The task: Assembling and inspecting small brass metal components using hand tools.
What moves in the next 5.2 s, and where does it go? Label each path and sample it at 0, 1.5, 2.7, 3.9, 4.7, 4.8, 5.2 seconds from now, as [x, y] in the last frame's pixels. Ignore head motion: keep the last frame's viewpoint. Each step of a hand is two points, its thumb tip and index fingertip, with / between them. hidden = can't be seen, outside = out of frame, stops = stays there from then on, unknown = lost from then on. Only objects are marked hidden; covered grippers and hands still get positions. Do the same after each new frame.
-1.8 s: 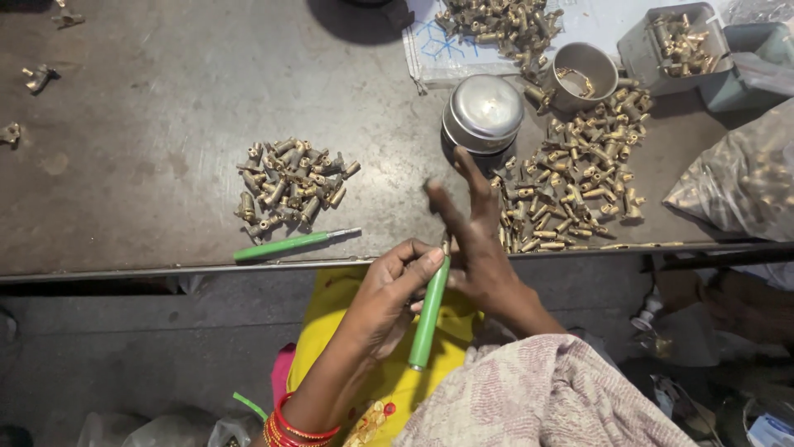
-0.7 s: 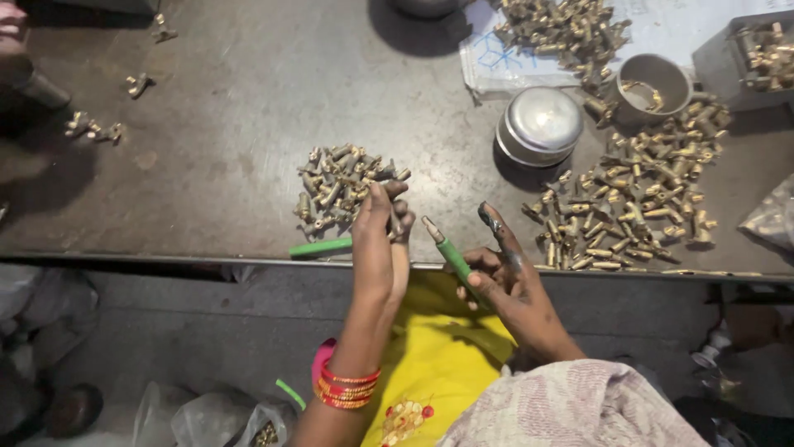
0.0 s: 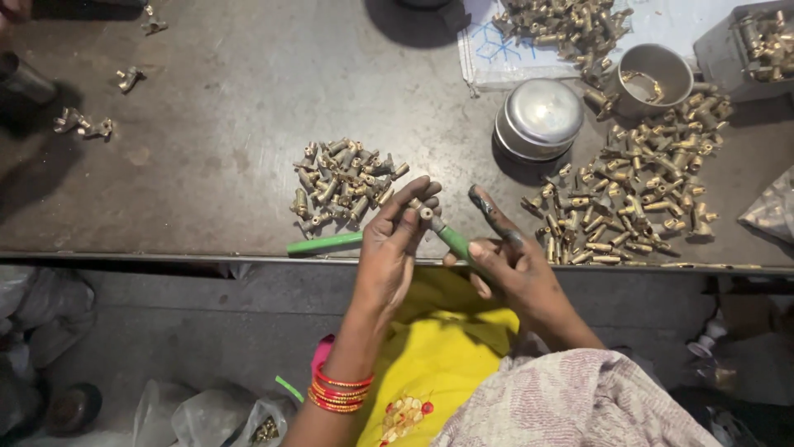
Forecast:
green-handled screwdriver: [457, 245] [455, 265] [481, 237] [446, 244] [451, 267] [454, 289] [462, 304]
brass valve body: [421, 210] [424, 246] hidden hidden hidden hidden hidden
brass valve body: hidden hidden hidden [415, 225] [408, 253] hidden hidden
small tapered brass plug: hidden hidden hidden hidden [424, 215] [452, 225] [477, 245]
left hand: [412, 207]/[416, 181] [427, 246]/[425, 224] [357, 184]/[354, 179] [420, 222]/[413, 192] [436, 238]/[442, 223] [445, 248]/[454, 240] [465, 257]/[475, 260]
right hand: [473, 249]/[477, 192] [468, 275]/[470, 220] [491, 251]/[499, 198] [462, 250]/[468, 194] [468, 270]/[470, 196] [462, 268]/[475, 184] [443, 261]/[472, 186]

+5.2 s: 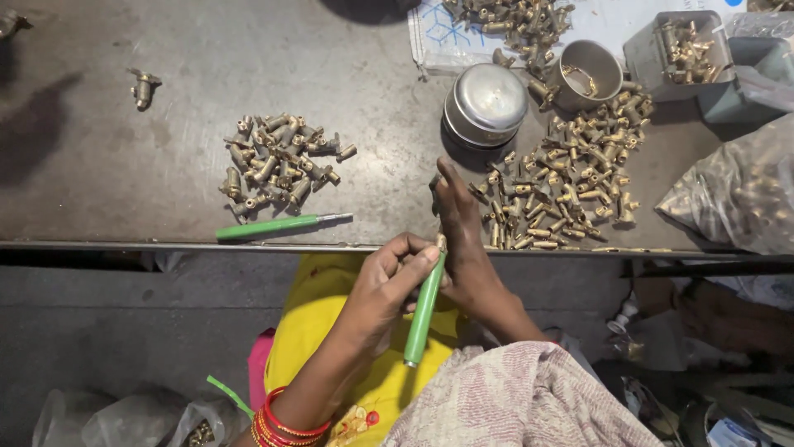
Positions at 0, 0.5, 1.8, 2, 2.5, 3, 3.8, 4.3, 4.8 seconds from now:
green-handled screwdriver: [426, 304] [420, 312] [409, 235] [426, 259] [438, 253] [442, 264] [432, 260] [495, 206] [494, 236]
brass valve body: hidden hidden [376, 217] [386, 203] [403, 212] [335, 176] [405, 237] hidden hidden
small tapered brass plug: [442, 241] [439, 248] hidden hidden hidden [410, 221] [476, 231] stops
left hand: [431, 255]/[440, 258] [428, 255]/[436, 258] [369, 187]/[370, 173] [378, 198]/[381, 167] [403, 213]/[407, 178] [334, 178]/[319, 140] [403, 232]/[405, 210] [354, 160]/[351, 145] [389, 123]/[387, 110]
right hand: [406, 257]/[443, 180] [406, 237]/[400, 197] [430, 251]/[452, 184] [439, 256]/[435, 201] [455, 250]/[442, 217] [465, 261]/[451, 215] [446, 274]/[447, 216] [512, 209]/[524, 161] [505, 254]/[516, 205]

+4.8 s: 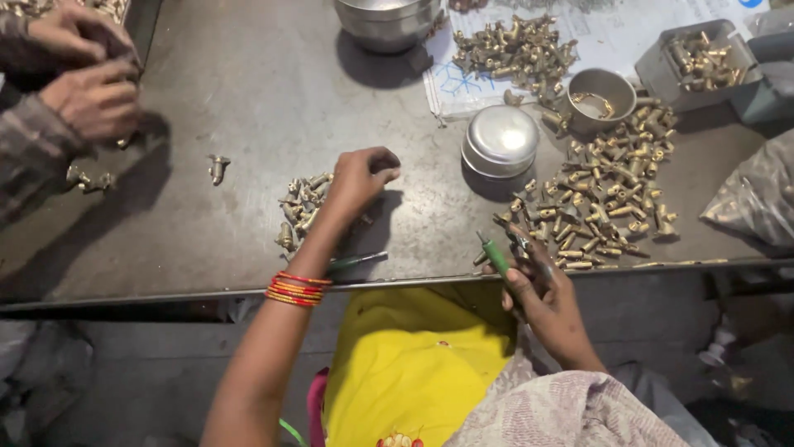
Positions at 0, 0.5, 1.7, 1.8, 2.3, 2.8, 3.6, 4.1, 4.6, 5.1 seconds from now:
green-handled screwdriver: [496, 258] [499, 256] [458, 252] [465, 262] [456, 255] [450, 263] [448, 313] [437, 312] [433, 289] [441, 262]
brass valve body: hidden hidden [429, 222] [430, 223] [421, 230] [412, 256] hidden hidden hidden hidden
left hand: [397, 173]/[395, 164] [358, 175]/[366, 173] [404, 225]/[424, 208] [407, 229]/[427, 216] [420, 232]/[418, 206] [423, 256]/[424, 242] [449, 267]/[459, 272] [439, 266]/[452, 268] [429, 250]/[438, 248] [398, 224]/[404, 224]
right hand: [507, 272]/[515, 228] [511, 271]/[518, 231] [473, 252]/[474, 207] [479, 252]/[464, 228] [460, 271]/[471, 214] [461, 276]/[474, 223] [434, 265]/[446, 191] [423, 277]/[428, 199] [457, 263]/[450, 205] [453, 275]/[472, 213]

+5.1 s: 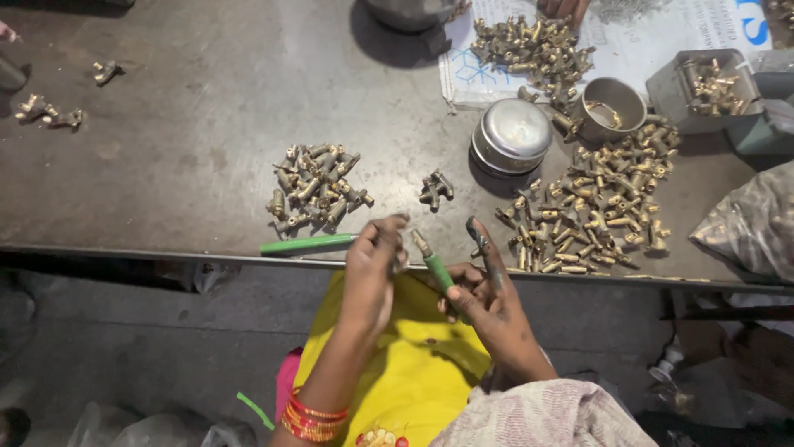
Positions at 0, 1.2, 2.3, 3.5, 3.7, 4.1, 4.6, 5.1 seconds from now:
green-handled screwdriver: [440, 273] [445, 268] [452, 280] [547, 170] [507, 200] [549, 230] [558, 219] [552, 218]
brass valve body: hidden [419, 242] [392, 242] [526, 116] hidden hidden hidden hidden
left hand: [398, 227]/[404, 226] [420, 242]/[424, 218] [386, 239]/[386, 219] [374, 252]/[376, 232] [377, 250]/[378, 230] [327, 239]/[319, 218] [255, 231]/[233, 212] [252, 234]/[239, 216]
right hand: [452, 290]/[478, 225] [455, 277]/[474, 212] [454, 292]/[480, 223] [543, 199]/[553, 167] [518, 217]/[547, 159] [549, 248]/[581, 199] [557, 236]/[599, 191] [554, 235]/[593, 195]

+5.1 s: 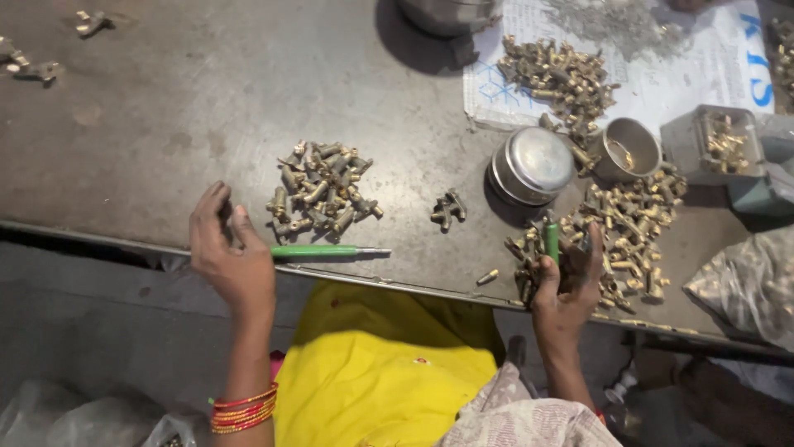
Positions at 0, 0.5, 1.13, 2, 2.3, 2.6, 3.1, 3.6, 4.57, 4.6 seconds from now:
green-handled screwdriver: [551, 242] [554, 248] [571, 243] [549, 245] [539, 248] [458, 254] [454, 251] [457, 263] [419, 303] [420, 303]
brass valve body: hidden hidden hidden [436, 208] [423, 210] [416, 224] [405, 222] [393, 219] [399, 262] [401, 262]
left hand: [236, 210]/[224, 188] [237, 208]/[226, 184] [252, 215]/[233, 205] [435, 211]/[431, 194] [420, 211]/[424, 200] [412, 227]/[421, 212] [404, 249]/[439, 224] [398, 227]/[397, 200] [424, 258]/[428, 251] [425, 258]/[430, 252]
right hand: [550, 260]/[597, 226] [549, 271]/[595, 243] [560, 265]/[619, 238] [543, 261]/[595, 235] [537, 263]/[585, 231] [470, 268]/[495, 214] [458, 265]/[470, 202] [455, 276]/[491, 218] [441, 280]/[462, 215] [445, 279]/[461, 214]

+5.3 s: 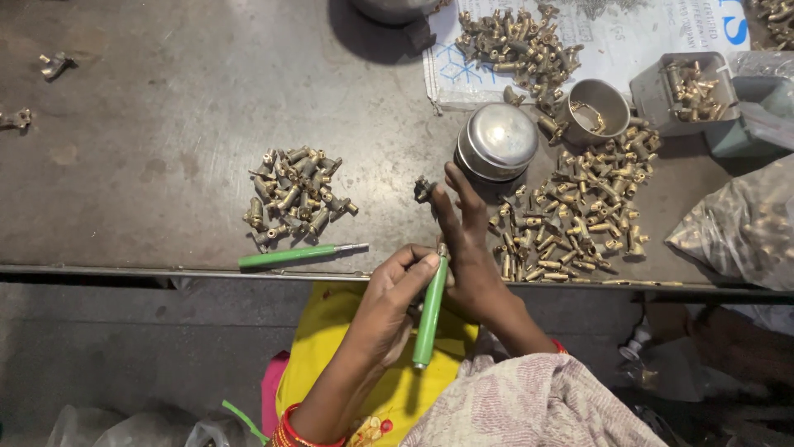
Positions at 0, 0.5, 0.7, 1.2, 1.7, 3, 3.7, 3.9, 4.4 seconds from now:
green-handled screwdriver: [431, 310] [420, 311] [422, 309] [430, 265] [411, 256] [442, 262] [428, 304] [434, 312] [422, 311]
brass valve body: hidden hidden hidden [384, 247] [389, 231] [366, 217] hidden hidden hidden
left hand: [432, 260]/[443, 261] [428, 258]/[438, 262] [432, 265]/[439, 265] [416, 237]/[404, 232] [364, 205]/[386, 197] [366, 209]/[374, 189] [430, 256]/[440, 254] [436, 257]/[444, 260] [432, 251]/[439, 257]
right hand: [422, 251]/[440, 187] [410, 256]/[404, 208] [414, 239]/[410, 193] [438, 269]/[455, 208] [421, 277]/[445, 206] [455, 261]/[443, 231] [426, 258]/[459, 172] [417, 254]/[448, 181] [408, 244]/[401, 203]

